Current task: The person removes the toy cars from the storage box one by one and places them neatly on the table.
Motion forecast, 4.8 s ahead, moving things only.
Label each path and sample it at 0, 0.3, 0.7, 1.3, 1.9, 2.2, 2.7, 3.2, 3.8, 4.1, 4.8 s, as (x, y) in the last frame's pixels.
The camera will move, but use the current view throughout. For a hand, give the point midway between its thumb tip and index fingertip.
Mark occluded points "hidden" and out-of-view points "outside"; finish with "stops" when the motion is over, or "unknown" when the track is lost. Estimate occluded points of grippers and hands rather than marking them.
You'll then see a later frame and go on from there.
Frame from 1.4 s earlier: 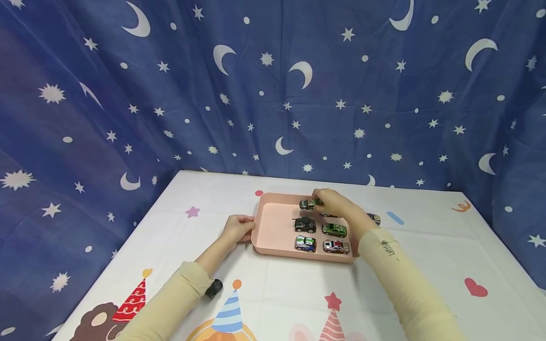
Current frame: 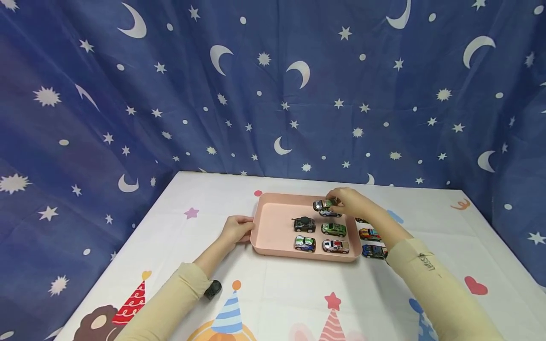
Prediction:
black and green toy car: (324, 205) (331, 202) (341, 204) (357, 209) (385, 212) (394, 218) (398, 221) stops
right hand: (326, 205) (334, 204) (344, 204) (362, 210) (388, 213) (397, 219) (402, 222) (403, 224) (401, 221) (391, 216) (369, 210)

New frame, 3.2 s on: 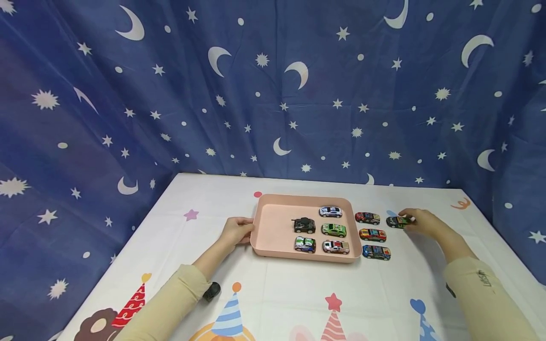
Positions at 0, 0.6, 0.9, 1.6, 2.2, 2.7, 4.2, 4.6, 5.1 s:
right hand: (403, 224) (401, 221) (391, 216) (368, 210) (348, 208) (324, 207) (300, 225) (301, 224) (304, 220)

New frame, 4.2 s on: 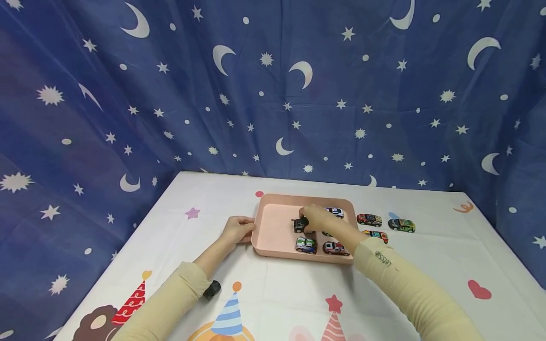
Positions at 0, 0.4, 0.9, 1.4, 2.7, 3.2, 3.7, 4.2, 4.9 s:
dark toy tank: (302, 224) (303, 223) (306, 219) (310, 218) (334, 217) (348, 221) (370, 228) (396, 235) (405, 237)
right hand: (301, 225) (302, 224) (305, 221) (309, 219) (332, 218) (347, 223) (368, 230) (394, 237) (404, 239)

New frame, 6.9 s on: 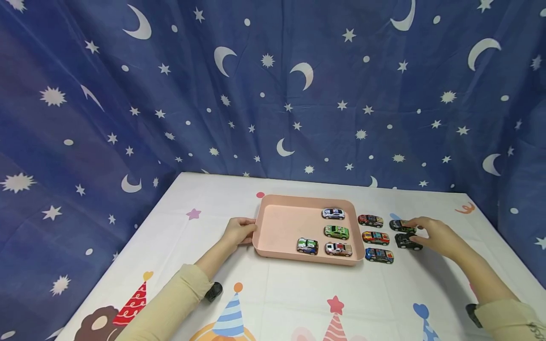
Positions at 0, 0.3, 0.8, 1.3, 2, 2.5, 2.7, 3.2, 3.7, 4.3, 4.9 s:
white and green toy car: (307, 246) (307, 246) (307, 246) (307, 246) (307, 246) (307, 246) (307, 246) (307, 246) (307, 246) (307, 245) (318, 243)
right hand: (406, 233) (399, 229) (380, 224) (360, 221) (330, 223) (314, 234) (313, 235) (311, 239) (308, 245) (306, 246) (319, 243)

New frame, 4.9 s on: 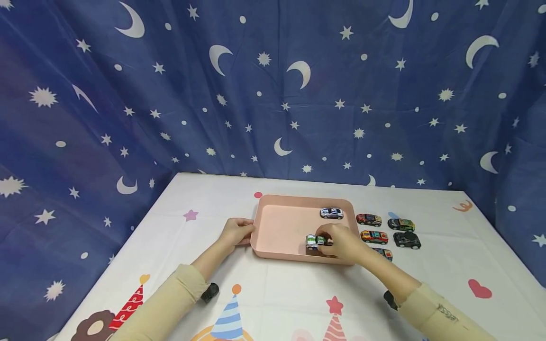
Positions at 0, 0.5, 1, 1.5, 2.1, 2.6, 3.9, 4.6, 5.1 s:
white and green toy car: (317, 243) (337, 241) (358, 245) (389, 249) (410, 256) (413, 257) stops
right hand: (317, 243) (336, 241) (357, 245) (387, 251) (409, 259) (413, 259) (392, 244) (365, 229) (347, 216)

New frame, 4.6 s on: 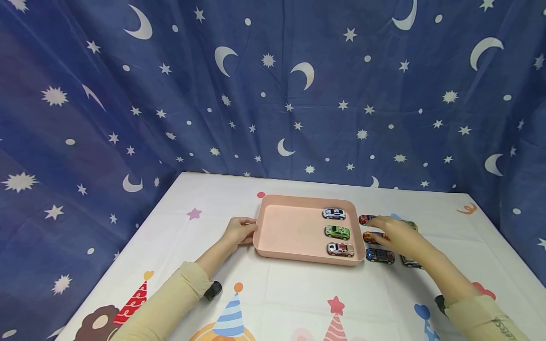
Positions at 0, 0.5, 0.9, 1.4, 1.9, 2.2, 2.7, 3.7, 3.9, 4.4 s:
white and blue toy car: (334, 213) (334, 213) (334, 213) (334, 213) (332, 214) (333, 214) (334, 214) (343, 214) (346, 215) (359, 218)
right hand: (367, 230) (349, 216) (340, 212) (336, 212) (334, 215) (335, 216) (336, 215) (344, 216) (348, 217) (361, 220)

